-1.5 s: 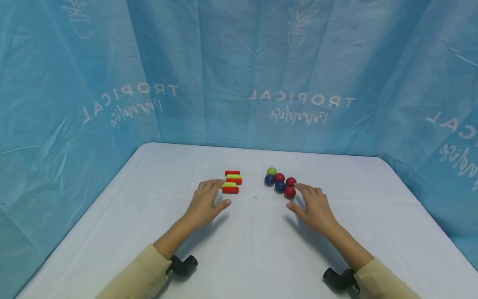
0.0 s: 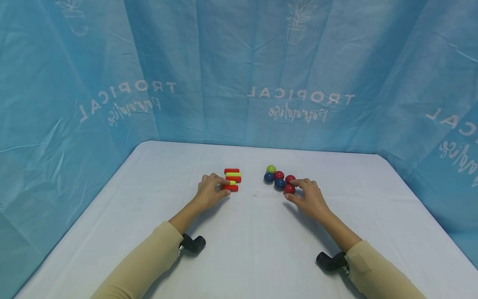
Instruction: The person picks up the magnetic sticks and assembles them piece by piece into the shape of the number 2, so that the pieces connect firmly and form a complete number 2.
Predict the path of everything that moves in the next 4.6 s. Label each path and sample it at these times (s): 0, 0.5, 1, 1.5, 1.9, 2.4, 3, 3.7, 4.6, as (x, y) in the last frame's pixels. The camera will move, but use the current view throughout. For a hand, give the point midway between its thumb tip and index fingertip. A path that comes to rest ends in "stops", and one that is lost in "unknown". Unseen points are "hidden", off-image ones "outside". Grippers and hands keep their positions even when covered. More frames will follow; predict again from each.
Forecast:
red magnetic stick: (230, 189) (230, 188) (230, 189) (231, 190) (232, 194) (239, 204) (251, 208) (257, 209) (257, 209)
red magnetic ball: (289, 189) (289, 189) (290, 189) (290, 190) (292, 194) (289, 204) (278, 210) (272, 209) (272, 209)
left hand: (225, 187) (225, 187) (225, 189) (224, 189) (226, 194) (233, 204) (245, 208) (251, 208) (254, 187)
right hand: (282, 189) (283, 189) (284, 189) (284, 189) (287, 194) (284, 203) (272, 209) (266, 209) (266, 209)

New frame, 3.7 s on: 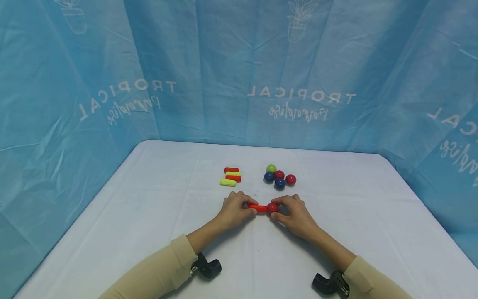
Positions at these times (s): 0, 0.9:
left hand: (251, 208) (255, 187)

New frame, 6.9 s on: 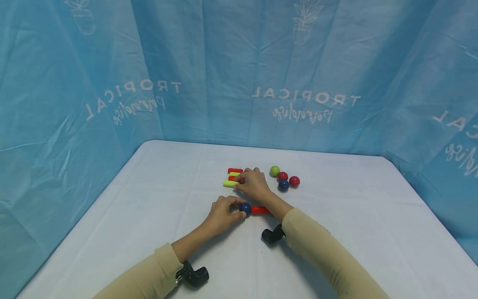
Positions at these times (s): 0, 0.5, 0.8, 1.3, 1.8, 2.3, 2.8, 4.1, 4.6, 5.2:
yellow magnetic stick: (231, 184) (231, 184) (237, 178) (267, 187) (286, 216) (286, 222) (285, 224) (277, 225) stops
right hand: (230, 184) (231, 186) (237, 180) (265, 189) (285, 220) (284, 228) (284, 228) (274, 231) (274, 229) (289, 188)

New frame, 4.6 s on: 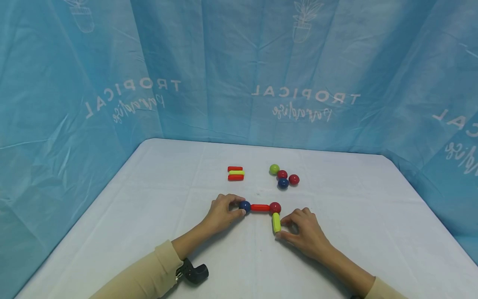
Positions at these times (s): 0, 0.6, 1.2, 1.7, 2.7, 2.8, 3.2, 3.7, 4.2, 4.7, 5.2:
red magnetic ball: (294, 179) (294, 179) (294, 179) (304, 204) (281, 242) stops
left hand: (240, 206) (240, 207) (240, 206) (240, 206) (240, 207) (240, 206) (240, 206) (240, 205) (234, 181) (231, 176) (231, 179)
right hand: (273, 227) (289, 187) (288, 179) (296, 203) (275, 241) stops

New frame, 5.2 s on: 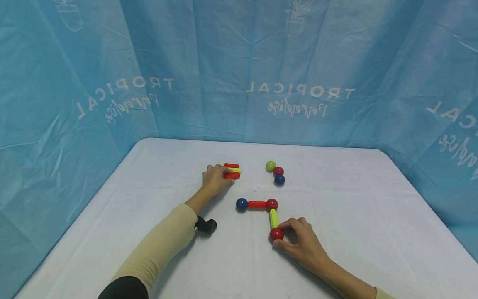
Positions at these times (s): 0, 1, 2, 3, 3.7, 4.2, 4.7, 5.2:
red magnetic stick: (232, 176) (234, 202) (258, 234) stops
blue magnetic ball: (279, 180) (279, 180) (279, 180) (279, 180) (279, 180) (280, 180) (280, 180) (264, 174)
left hand: (227, 177) (231, 202) (254, 235) (257, 206) (272, 179) (276, 179) (275, 179) (260, 174)

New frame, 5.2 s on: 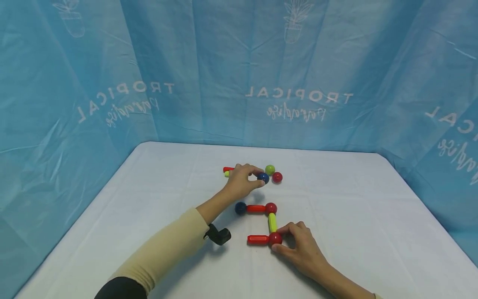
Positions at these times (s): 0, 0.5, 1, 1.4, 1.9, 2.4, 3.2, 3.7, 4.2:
blue magnetic ball: (263, 178) (236, 208) (232, 235) (237, 237) stops
left hand: (259, 177) (232, 207) (228, 233) (232, 236) stops

